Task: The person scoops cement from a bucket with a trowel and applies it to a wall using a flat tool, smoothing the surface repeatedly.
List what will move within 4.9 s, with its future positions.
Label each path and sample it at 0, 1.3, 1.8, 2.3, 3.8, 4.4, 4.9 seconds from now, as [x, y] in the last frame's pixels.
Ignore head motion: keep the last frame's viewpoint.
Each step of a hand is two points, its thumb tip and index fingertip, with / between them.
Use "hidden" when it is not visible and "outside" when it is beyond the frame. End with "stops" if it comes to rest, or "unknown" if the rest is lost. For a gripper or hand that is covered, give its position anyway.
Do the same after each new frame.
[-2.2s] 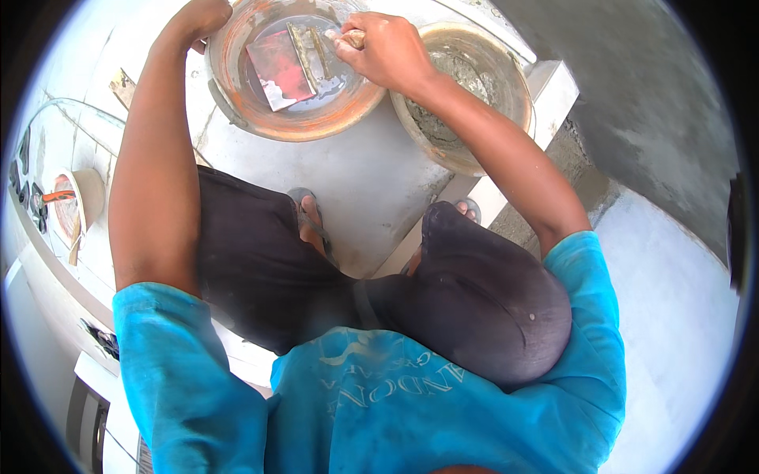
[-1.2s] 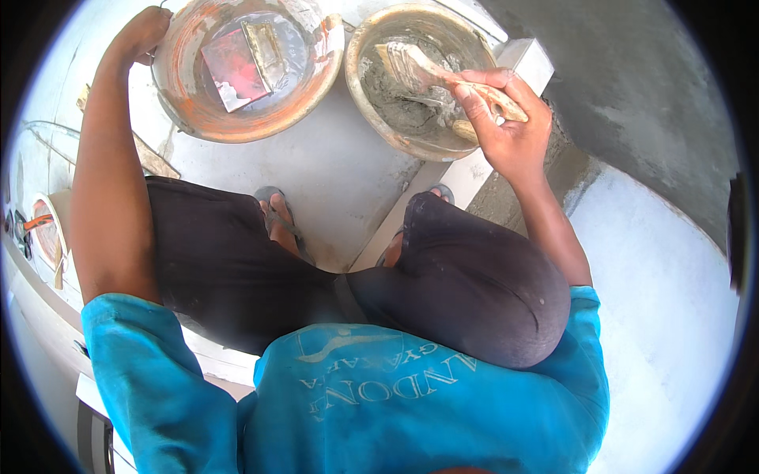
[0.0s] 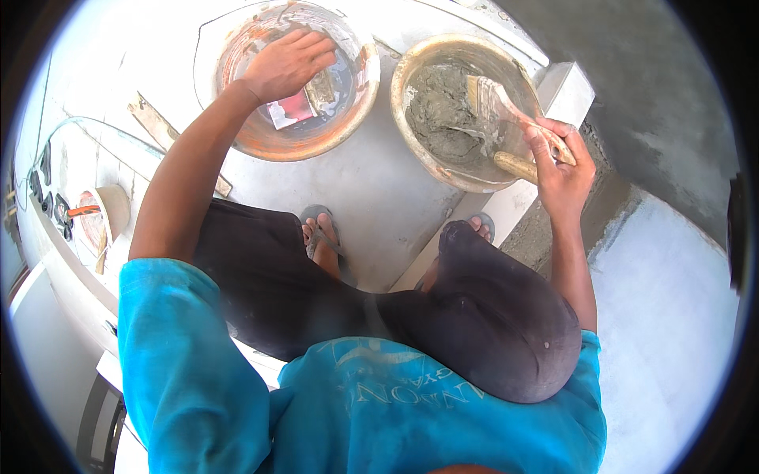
wooden-handled paintbrush: [512, 115] [517, 98] [315, 75] stops
flat rectangular plastering float: [318, 88] [256, 72] [244, 57] [258, 54] [371, 73] stops
wooden-handled cement trowel: [492, 154] [492, 154] [492, 154] [511, 127] [467, 121] [481, 125] [470, 122]
left hand: [307, 64]/[323, 55] [233, 80]/[238, 58] [228, 78]/[233, 47] [245, 35]/[269, 37] [348, 46]/[373, 35] stops
right hand: [531, 132]/[535, 122] [544, 124]/[548, 108] [436, 95]/[447, 55] [526, 152]/[530, 142] [485, 156]/[493, 144] [491, 134]/[497, 136] [499, 159]/[502, 147]

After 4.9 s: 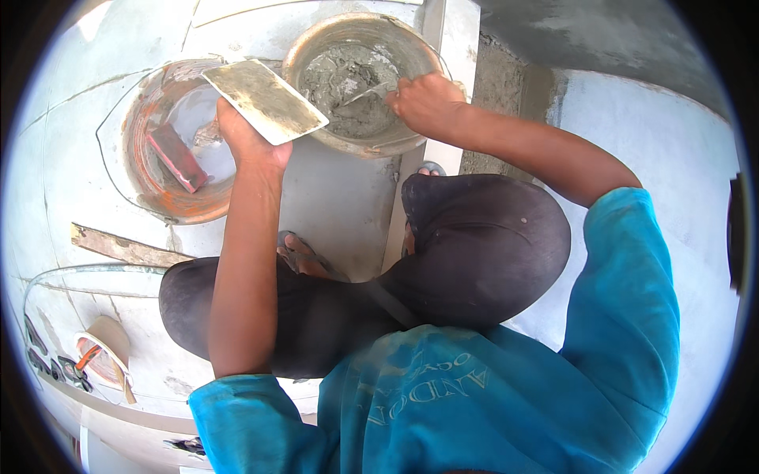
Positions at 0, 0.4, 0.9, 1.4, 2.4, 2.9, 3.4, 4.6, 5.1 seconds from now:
flat rectangular plastering float: [264, 102] [262, 99] [256, 103] [263, 102] [261, 97] [261, 101] [262, 99] [224, 104] [355, 71]
wooden-handled cement trowel: [374, 91] [361, 88] [345, 79] [370, 83] [361, 90] [391, 95] [384, 73] [391, 90] [393, 24]
left hand: [230, 88]/[251, 67] [227, 84]/[249, 63] [227, 87]/[248, 68] [225, 86]/[249, 67] [229, 83]/[249, 66] [229, 86]/[250, 68] [230, 85]/[251, 67] [189, 90]/[218, 62] [306, 29]/[345, 1]
right hand: [416, 110]/[413, 99] [383, 102]/[390, 95] [396, 94]/[392, 85] [388, 98]/[393, 96] [387, 97]/[388, 89] [421, 111]/[417, 105] [396, 99]/[395, 84] [441, 103]/[432, 108] [459, 78]/[477, 61]

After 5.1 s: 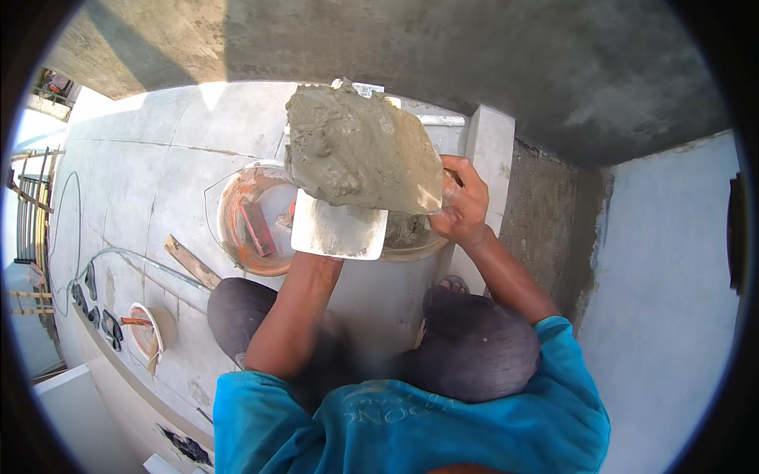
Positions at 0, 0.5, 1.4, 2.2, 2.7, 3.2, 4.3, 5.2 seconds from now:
flat rectangular plastering float: [339, 196] [341, 164] [315, 170] [620, 152] [545, 219] [518, 198] [506, 257] [519, 202]
wooden-handled cement trowel: [385, 156] [435, 194] [420, 202] [433, 216] stops
left hand: [308, 169]/[332, 149] [309, 170]/[331, 149] [285, 161]/[302, 143] [573, 145]/[562, 80] unknown
right hand: [424, 195]/[428, 180] [466, 228]/[471, 217] [458, 231]/[458, 216] [640, 200]/[631, 148] [549, 228]/[547, 214] [526, 213]/[521, 198] [515, 273]/[506, 254] [529, 206]/[521, 194]

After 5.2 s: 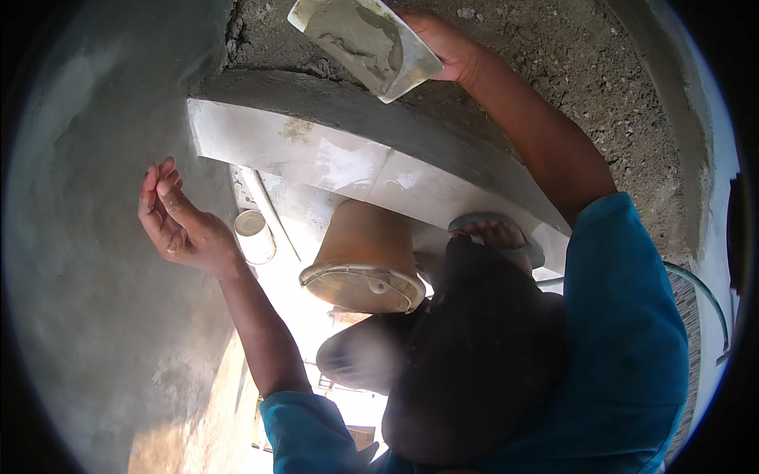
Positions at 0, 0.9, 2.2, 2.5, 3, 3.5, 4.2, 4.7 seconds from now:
flat rectangular plastering float: [365, 41] [252, 106] [357, 114] [386, 96] [359, 95] [274, 118] [293, 62] [242, 95]
left hand: [172, 171]/[161, 157] [329, 163]/[256, 127] [324, 159]/[248, 127] unknown
right hand: [374, 20]/[346, 28] [248, 98]/[252, 75] [354, 111]/[348, 85] [376, 94]/[372, 70] [353, 81]/[352, 66] [276, 110]/[272, 83] [283, 54]/[288, 42] [232, 95]/[239, 68]

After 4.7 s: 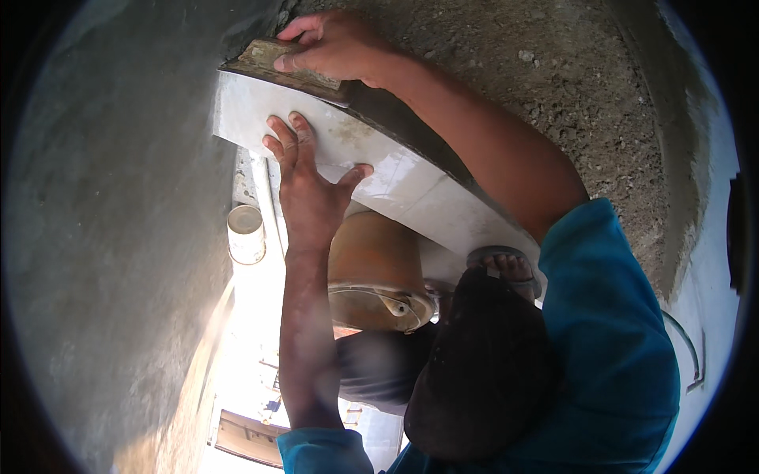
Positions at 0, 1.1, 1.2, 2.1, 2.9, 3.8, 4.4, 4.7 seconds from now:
flat rectangular plastering float: [285, 76] [326, 47] [318, 50] [318, 51] [320, 64] [485, 183] [480, 162] [474, 147]
right hand: [277, 73]/[286, 45] [319, 33]/[322, 24] [311, 40]/[319, 27] [307, 44]/[316, 29] [315, 52]/[310, 43] [487, 181]/[483, 153] [481, 162]/[477, 137] [477, 144]/[469, 116]

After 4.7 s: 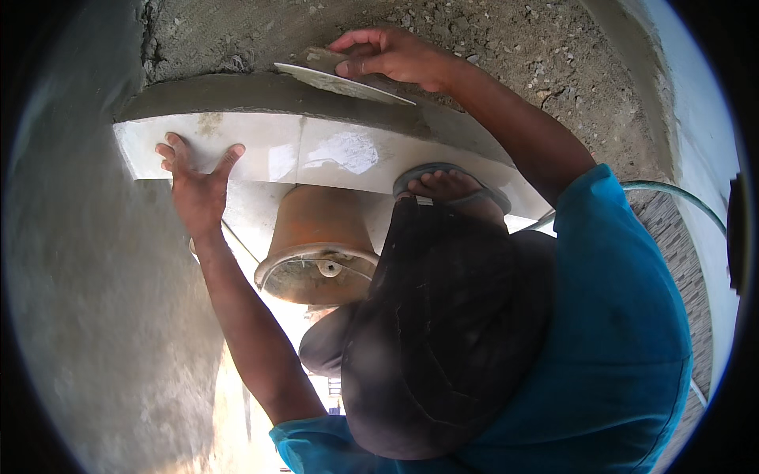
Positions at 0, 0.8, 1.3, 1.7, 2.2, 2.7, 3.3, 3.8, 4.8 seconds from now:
flat rectangular plastering float: [343, 81] [276, 73] [234, 64] [212, 88] [201, 65] [163, 96] [185, 73] [141, 110] [434, 112]
right hand: [334, 75]/[330, 56] [269, 70]/[276, 52] [220, 57]/[224, 44] [199, 90]/[203, 69] [189, 55]/[197, 44] [152, 87]/[158, 74] [175, 63]/[181, 56] [128, 101]/[132, 93] [434, 113]/[423, 90]

